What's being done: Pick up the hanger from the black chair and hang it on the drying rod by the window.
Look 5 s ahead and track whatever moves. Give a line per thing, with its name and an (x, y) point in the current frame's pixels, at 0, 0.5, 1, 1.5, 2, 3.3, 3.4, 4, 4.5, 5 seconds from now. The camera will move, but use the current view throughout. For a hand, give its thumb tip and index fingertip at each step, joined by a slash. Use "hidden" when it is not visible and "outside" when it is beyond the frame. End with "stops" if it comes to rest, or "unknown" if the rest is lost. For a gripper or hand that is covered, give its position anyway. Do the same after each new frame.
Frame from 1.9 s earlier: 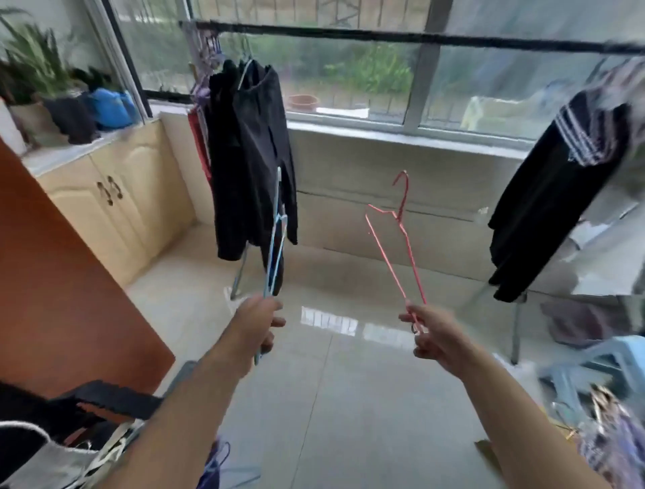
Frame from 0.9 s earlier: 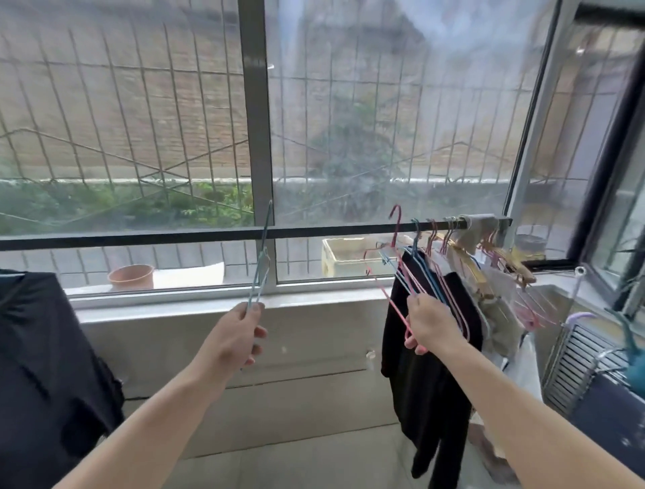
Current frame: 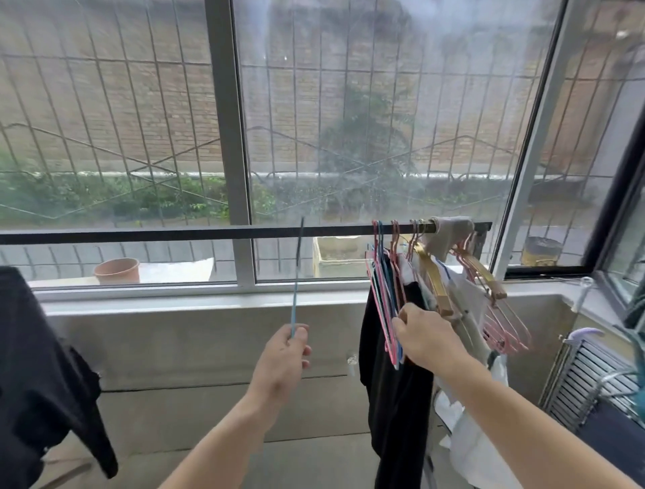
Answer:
sky blue wire hanger: (295, 292) (359, 281) (375, 296) hidden hidden hidden hidden hidden hidden hidden
left hand: (299, 329)/(311, 331) (361, 297)/(363, 301) (379, 320)/(359, 319) outside unknown
right hand: (399, 318)/(402, 328) (464, 322)/(459, 336) (443, 322)/(439, 335) outside unknown

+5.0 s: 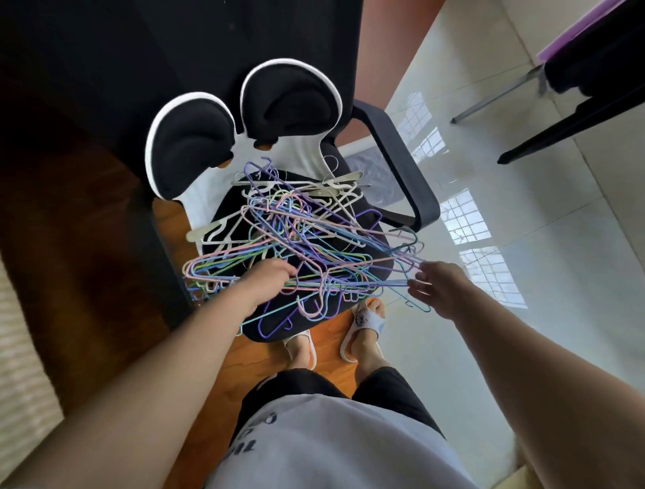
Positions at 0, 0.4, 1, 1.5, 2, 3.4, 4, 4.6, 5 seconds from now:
pale pink hanger: (324, 254) (327, 253) (338, 252) (330, 244) (348, 238) (112, 209) (109, 219) (130, 182) (144, 146)
purple wire hanger: hidden hidden hidden hidden hidden (337, 247) (333, 244) (378, 241) (408, 203)
left hand: (284, 277)/(299, 275) (250, 352)/(262, 348) (250, 348)/(264, 342) (257, 353)/(273, 349) (263, 342)/(278, 340) (171, 313)/(172, 284) (169, 321)/(167, 292) (190, 291)/(188, 262) (198, 265)/(203, 235)
right hand: (421, 270)/(415, 269) (423, 259)/(421, 253) (460, 258)/(450, 253) (435, 272)/(433, 264) (458, 261)/(448, 252) (415, 282)/(412, 282) (408, 269)/(401, 270) (471, 269)/(463, 265) (494, 277)/(485, 269)

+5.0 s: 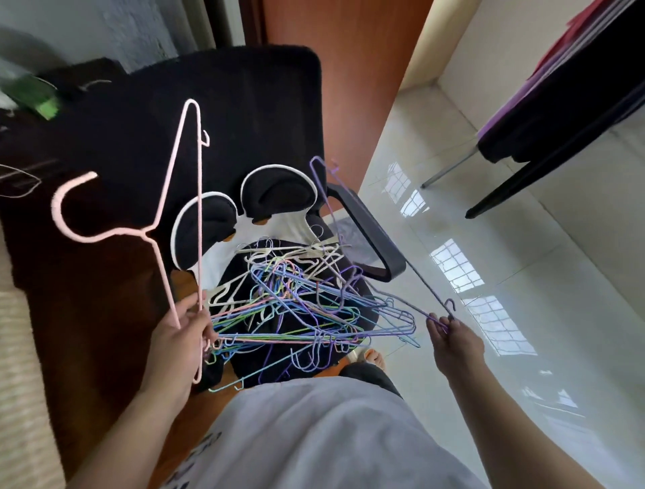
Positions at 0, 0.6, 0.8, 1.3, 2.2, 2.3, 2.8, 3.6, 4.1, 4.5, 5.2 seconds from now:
pale pink hanger: (175, 234) (291, 202) (346, 216) (574, 296) hidden hidden hidden hidden hidden outside hidden
purple wire hanger: (368, 257) (592, 252) (598, 267) outside hidden hidden outside outside outside outside hidden
left hand: (209, 314)/(213, 292) (289, 286)/(300, 267) (326, 298)/(340, 282) (476, 354)/(491, 348) outside outside outside outside outside outside outside
right hand: (443, 310)/(436, 305) (452, 325)/(449, 299) (519, 342)/(499, 333) outside/(602, 445) unknown

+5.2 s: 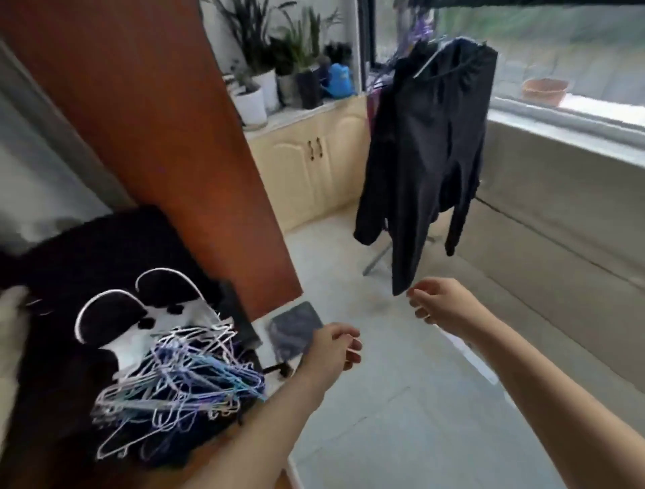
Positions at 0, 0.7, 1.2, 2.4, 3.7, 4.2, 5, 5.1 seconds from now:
periwinkle blue hanger: hidden (187, 378) (187, 378) (187, 378) (163, 398) (175, 404) (152, 391) (147, 391)
left hand: (345, 341)/(358, 342) outside (95, 464)/(105, 458) (133, 416)/(139, 423) (98, 427)/(108, 424) (114, 442)/(125, 438) (105, 419)/(115, 418) (101, 420)/(113, 418)
right hand: (412, 294)/(407, 301) (178, 440)/(169, 451) (187, 387)/(181, 392) (193, 430)/(187, 427) (198, 415)/(211, 414) (240, 397)/(239, 408) (209, 386)/(215, 389) (212, 390)/(219, 391)

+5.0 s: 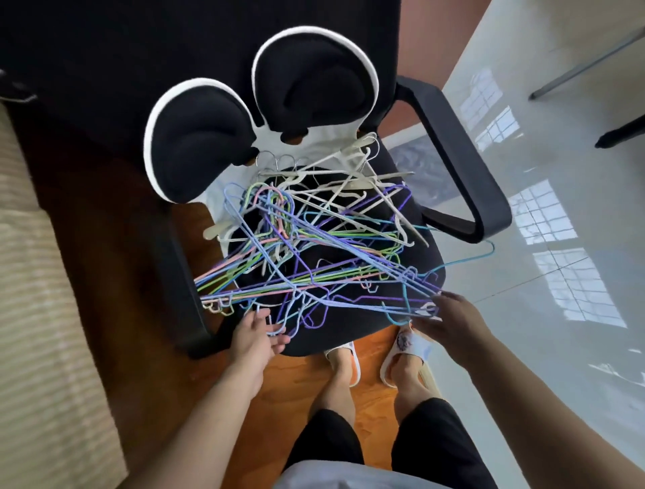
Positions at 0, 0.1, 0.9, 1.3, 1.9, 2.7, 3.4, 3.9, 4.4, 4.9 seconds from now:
periwinkle blue hanger: (307, 272) (302, 274) (294, 283) (294, 283) (313, 267) (305, 279) (306, 291) (283, 318) (255, 432) (195, 306)
lavender blue hanger: hidden hidden (322, 242) (329, 219) (334, 191) (324, 244) (319, 249) hidden hidden hidden
left hand: (261, 317)/(271, 312) (258, 319)/(269, 312) (226, 279)/(238, 270) (259, 275)/(266, 275) (279, 327)/(293, 326) (265, 332)/(280, 329) (273, 356)/(285, 359) (229, 383)/(248, 392) (135, 456)/(173, 444) (113, 464)/(162, 377)
right hand: (423, 292)/(423, 292) (430, 299)/(430, 296) (411, 274)/(409, 261) (404, 254)/(397, 258) (426, 244)/(401, 254) (448, 290)/(411, 290) (449, 308)/(409, 266) (447, 303)/(415, 259) (354, 328)/(356, 263) (283, 379)/(242, 339)

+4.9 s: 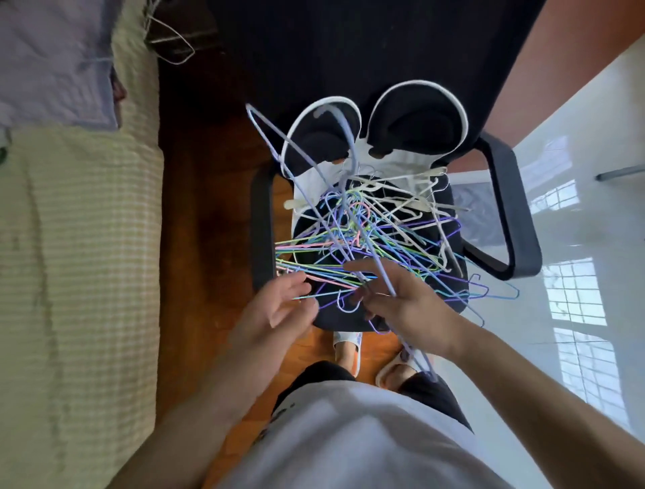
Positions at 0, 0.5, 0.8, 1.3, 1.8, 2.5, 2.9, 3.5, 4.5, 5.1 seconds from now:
periwinkle blue hanger: (338, 237) (153, 245) (174, 283) (184, 287) (183, 283) (181, 294) (177, 295) (192, 304) hidden hidden
lavender blue hanger: hidden hidden hidden hidden hidden hidden hidden (365, 258) outside hidden
left hand: (317, 283)/(312, 268) (219, 359)/(219, 327) (230, 366)/(228, 347) (237, 361)/(236, 344) (238, 353)/(237, 338) (225, 362)/(226, 349) (228, 363)/(229, 349) (225, 357)/(223, 346) outside unknown
right hand: (362, 301)/(342, 271) (306, 314)/(313, 274) (454, 341)/(466, 290) (468, 331)/(457, 297) (467, 324)/(460, 291) (450, 335)/(429, 313) (473, 335)/(449, 303) (454, 326)/(436, 292) outside unknown

